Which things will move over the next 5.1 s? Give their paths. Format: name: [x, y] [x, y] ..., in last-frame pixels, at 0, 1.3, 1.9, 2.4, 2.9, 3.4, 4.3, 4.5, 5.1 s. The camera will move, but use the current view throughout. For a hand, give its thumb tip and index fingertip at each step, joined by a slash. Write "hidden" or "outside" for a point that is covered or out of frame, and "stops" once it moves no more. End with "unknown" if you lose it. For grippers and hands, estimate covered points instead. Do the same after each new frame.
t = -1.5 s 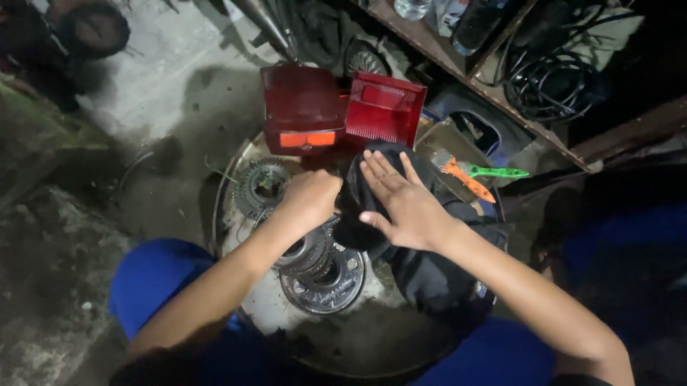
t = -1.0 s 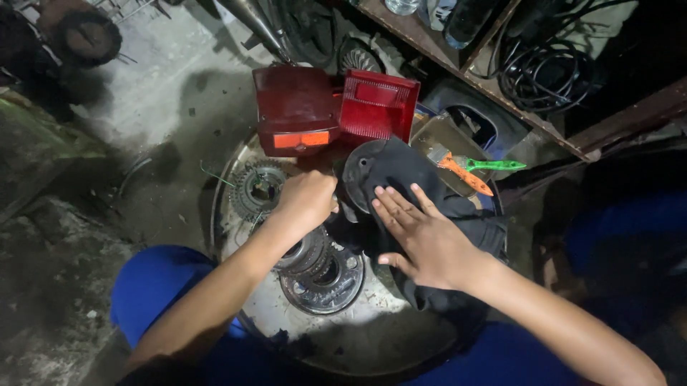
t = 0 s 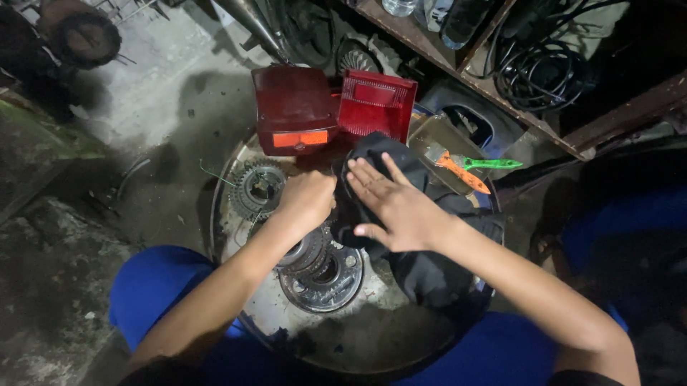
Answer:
right hand: [353, 235]/[349, 175] [354, 232]/[354, 168] [394, 244]/[400, 188] [370, 201]/[367, 155] [362, 242]/[353, 188] [413, 228]/[403, 199] [369, 235]/[356, 187] [383, 252]/[373, 202] [392, 211]/[400, 163]

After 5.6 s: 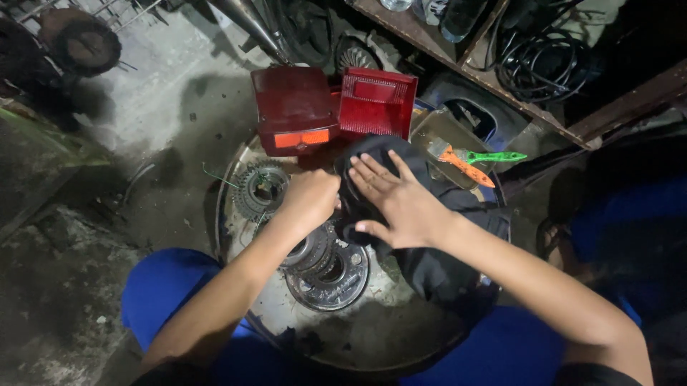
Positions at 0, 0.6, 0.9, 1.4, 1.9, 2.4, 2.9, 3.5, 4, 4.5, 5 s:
dark gray cloth: [421, 223] [431, 223] [420, 230] [423, 224] [438, 225] [421, 230] [422, 220] [427, 227] [417, 229] [427, 223] [426, 224]
right hand: [355, 229]/[352, 170] [401, 245]/[400, 192] [393, 207]/[395, 155] [365, 246]/[357, 187] [404, 237]/[403, 194] [377, 200]/[382, 153] [367, 241]/[362, 188] [402, 223]/[401, 175] [386, 197]/[388, 148] [370, 233]/[363, 178] [408, 259]/[389, 209]

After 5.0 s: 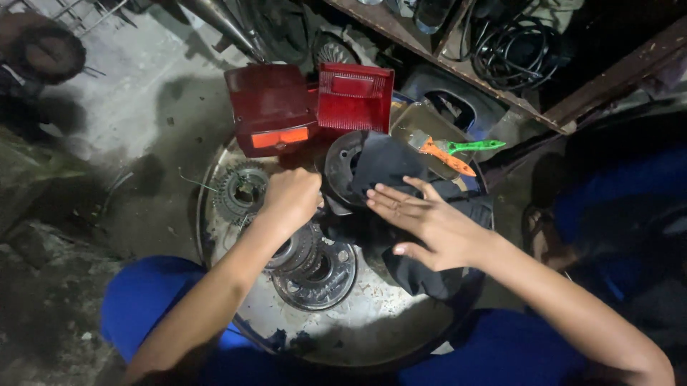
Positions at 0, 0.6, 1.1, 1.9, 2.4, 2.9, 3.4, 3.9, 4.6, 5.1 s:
right hand: [393, 253]/[372, 204] [350, 243]/[334, 191] [345, 233]/[335, 173] [356, 242]/[344, 186] [345, 217]/[334, 166] [351, 194]/[347, 155] [358, 223]/[352, 196] [380, 236]/[372, 205] [355, 230]/[344, 189] [378, 228]/[367, 200]

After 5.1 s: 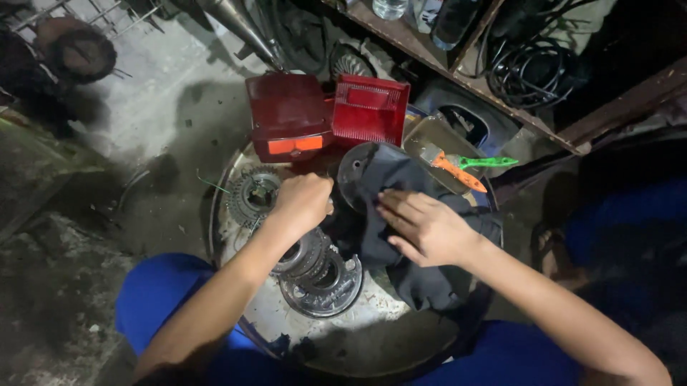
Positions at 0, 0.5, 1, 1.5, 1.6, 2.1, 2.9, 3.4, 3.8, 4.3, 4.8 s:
dark gray cloth: [421, 227] [414, 229] [419, 229] [413, 234] [412, 234] [406, 234] [421, 233] [419, 231] [410, 234] [415, 232] [419, 234]
right hand: [389, 238]/[379, 209] [355, 246]/[346, 196] [390, 247]/[375, 206] [415, 233]/[407, 201] [413, 232]/[405, 194] [381, 210]/[380, 160] [384, 255]/[373, 213] [387, 254]/[368, 214] [358, 214]/[356, 167] [411, 212]/[405, 170] [408, 258]/[395, 209]

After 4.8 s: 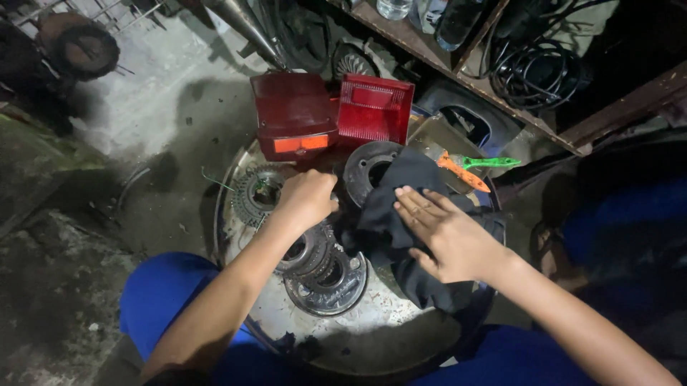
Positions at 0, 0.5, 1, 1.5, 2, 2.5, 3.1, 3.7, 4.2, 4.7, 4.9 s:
left hand: [332, 206]/[328, 193] [326, 203]/[324, 194] [327, 204]/[327, 192] [334, 206]/[329, 191] [325, 203]/[326, 194] [333, 206]/[326, 195] [323, 198]/[322, 196] [324, 202]/[321, 198] [325, 201]/[321, 195] [321, 198]/[322, 197] [321, 196]/[323, 197]
right hand: [412, 253]/[398, 204] [374, 231]/[360, 180] [376, 244]/[362, 190] [406, 256]/[387, 209] [373, 218]/[368, 166] [404, 218]/[402, 168] [382, 249]/[372, 194] [384, 246]/[370, 197] [398, 246]/[382, 207] [366, 237]/[354, 186] [364, 235]/[355, 182]

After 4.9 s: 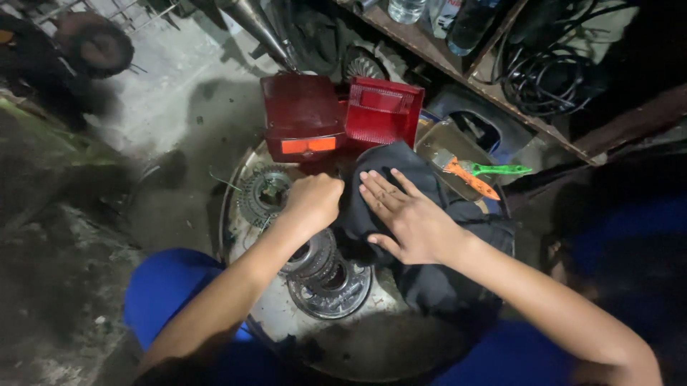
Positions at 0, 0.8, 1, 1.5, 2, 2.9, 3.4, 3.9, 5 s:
right hand: [370, 240]/[361, 187] [399, 250]/[384, 207] [393, 248]/[380, 204] [393, 257]/[383, 205] [394, 257]/[382, 206] [397, 266]/[388, 209] [371, 237]/[361, 185] [388, 265]/[382, 209] [380, 235]/[370, 187]

